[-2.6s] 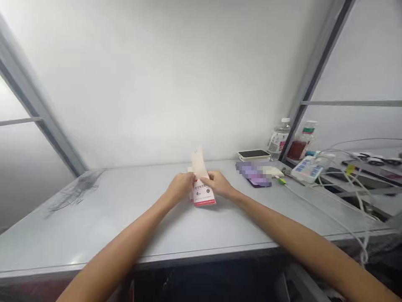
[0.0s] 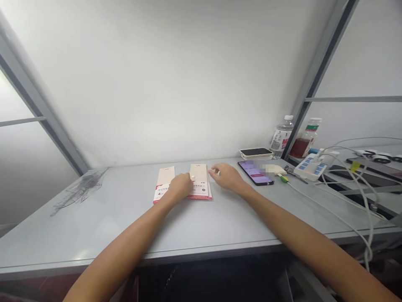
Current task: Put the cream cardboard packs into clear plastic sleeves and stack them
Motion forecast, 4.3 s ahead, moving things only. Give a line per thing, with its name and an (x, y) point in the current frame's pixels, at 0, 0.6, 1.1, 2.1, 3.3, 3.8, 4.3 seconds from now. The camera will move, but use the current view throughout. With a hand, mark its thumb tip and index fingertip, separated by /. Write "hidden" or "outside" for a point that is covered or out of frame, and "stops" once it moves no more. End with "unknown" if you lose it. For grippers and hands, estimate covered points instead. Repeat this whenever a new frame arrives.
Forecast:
cream cardboard pack with red trim: (200, 181) (204, 175) (206, 179) (203, 167) (169, 164) (166, 182) (162, 182)
clear plastic sleeve: (200, 181) (204, 175) (206, 179) (203, 165) (227, 161) (228, 177) hidden
left hand: (190, 181)/(190, 184) (197, 175)/(196, 178) (197, 177)/(195, 188) (188, 170)/(193, 172) (163, 163)/(162, 166) (169, 178)/(163, 181) (192, 187)/(190, 190)
right hand: (210, 171)/(212, 172) (203, 178)/(200, 178) (205, 179)/(204, 184) (205, 169)/(201, 169) (230, 158)/(229, 161) (229, 172)/(233, 171) (209, 172)/(212, 181)

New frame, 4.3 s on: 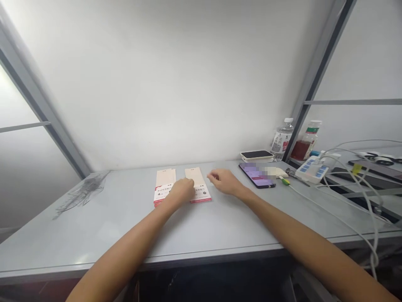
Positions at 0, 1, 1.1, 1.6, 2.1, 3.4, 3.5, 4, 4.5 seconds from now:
cream cardboard pack with red trim: (197, 185) (205, 180) (206, 180) (207, 183) (201, 182) (198, 176) (198, 175) (164, 181) (162, 184)
clear plastic sleeve: (197, 185) (205, 180) (206, 180) (207, 183) (201, 182) (199, 177) (199, 176) (224, 178) (227, 179)
left hand: (193, 190)/(191, 193) (199, 179)/(199, 181) (200, 180)/(199, 186) (200, 184)/(197, 193) (192, 177)/(191, 188) (191, 170)/(191, 175) (191, 169)/(191, 175) (160, 179)/(156, 181) (165, 177)/(155, 183)
right hand: (209, 176)/(213, 185) (202, 182)/(198, 184) (203, 183)/(202, 186) (205, 185)/(208, 190) (200, 184)/(198, 190) (208, 169)/(210, 176) (208, 168)/(211, 176) (227, 170)/(230, 175) (224, 170)/(230, 174)

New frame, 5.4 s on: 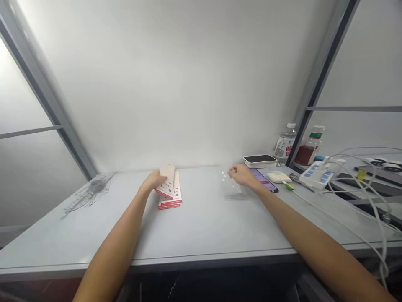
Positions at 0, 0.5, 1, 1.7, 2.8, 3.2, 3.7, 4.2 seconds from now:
cream cardboard pack with red trim: (166, 180) (201, 176) (197, 171) (195, 167) (196, 167) (197, 169) stops
clear plastic sleeve: (231, 179) (215, 172) (218, 169) (219, 165) (216, 169) stops
left hand: (170, 179)/(167, 179) (199, 174)/(199, 173) (194, 170)/(194, 173) (192, 168)/(193, 169) (193, 169)/(190, 172) (193, 169)/(192, 173) (195, 170)/(196, 171) (194, 169)/(193, 168)
right hand: (229, 173)/(229, 174) (218, 172)/(216, 157) (222, 166)/(219, 153) (221, 165)/(219, 159) (214, 171)/(213, 165) (213, 171)/(212, 165) stops

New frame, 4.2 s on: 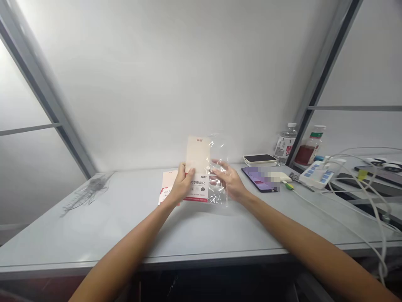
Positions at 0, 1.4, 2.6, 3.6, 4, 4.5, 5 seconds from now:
cream cardboard pack with red trim: (198, 169) (207, 176) (207, 182) (208, 184) (203, 186) (204, 187) (207, 190)
clear plastic sleeve: (217, 170) (210, 176) (207, 181) (208, 183) (203, 186) (204, 187) (207, 190)
left hand: (194, 168)/(194, 167) (199, 171)/(200, 178) (202, 177)/(201, 185) (203, 178)/(204, 185) (201, 176)/(200, 185) (191, 175)/(186, 185) (183, 176)/(176, 185)
right hand: (214, 170)/(213, 161) (213, 172)/(207, 170) (209, 180)/(205, 183) (210, 180)/(206, 183) (206, 180)/(206, 183) (208, 186)/(210, 176) (211, 183)/(210, 179)

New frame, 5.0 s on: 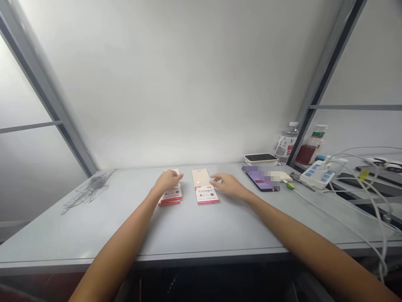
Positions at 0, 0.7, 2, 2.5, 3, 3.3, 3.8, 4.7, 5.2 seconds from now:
cream cardboard pack with red trim: (171, 187) (171, 185) (200, 178) (194, 171) (196, 166) (195, 169) (191, 170) stops
clear plastic sleeve: hidden (235, 183) (213, 169) (210, 166) (212, 166) (213, 168) (217, 163) (214, 169) (213, 169)
left hand: (183, 174)/(176, 183) (177, 187)/(165, 186) (197, 172)/(198, 176) (191, 168)/(193, 172) (193, 167)/(193, 172) (192, 169)/(193, 176) (191, 167)/(189, 174) stops
right hand: (211, 181)/(211, 177) (226, 181)/(238, 178) (217, 169)/(215, 158) (217, 170)/(215, 155) (217, 168)/(217, 152) (215, 171)/(214, 154) (223, 162)/(220, 149) (214, 167)/(207, 166) (211, 171)/(206, 167)

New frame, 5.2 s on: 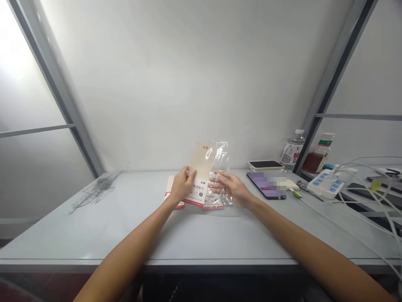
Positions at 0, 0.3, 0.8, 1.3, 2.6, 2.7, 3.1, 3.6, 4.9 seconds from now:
cream cardboard pack with red trim: (201, 175) (201, 174) (200, 173) (201, 176) (212, 183) (213, 183) (213, 179) (209, 185) (205, 194)
clear plastic sleeve: (219, 174) (218, 174) (217, 175) (213, 176) (212, 183) (212, 181) (213, 178) (209, 185) (205, 194)
left hand: (196, 171)/(194, 176) (195, 170)/(192, 178) (194, 170)/(192, 177) (195, 171)/(195, 176) (205, 180)/(203, 185) (205, 181)/(201, 184) (195, 168)/(205, 177) (205, 179)/(202, 188) (204, 195)/(191, 199)
right hand: (217, 176)/(212, 172) (216, 177)/(211, 172) (215, 178)/(211, 174) (213, 179)/(209, 174) (215, 180)/(210, 179) (214, 181)/(209, 179) (214, 180)/(210, 181) (210, 186)/(206, 185) (215, 191)/(214, 190)

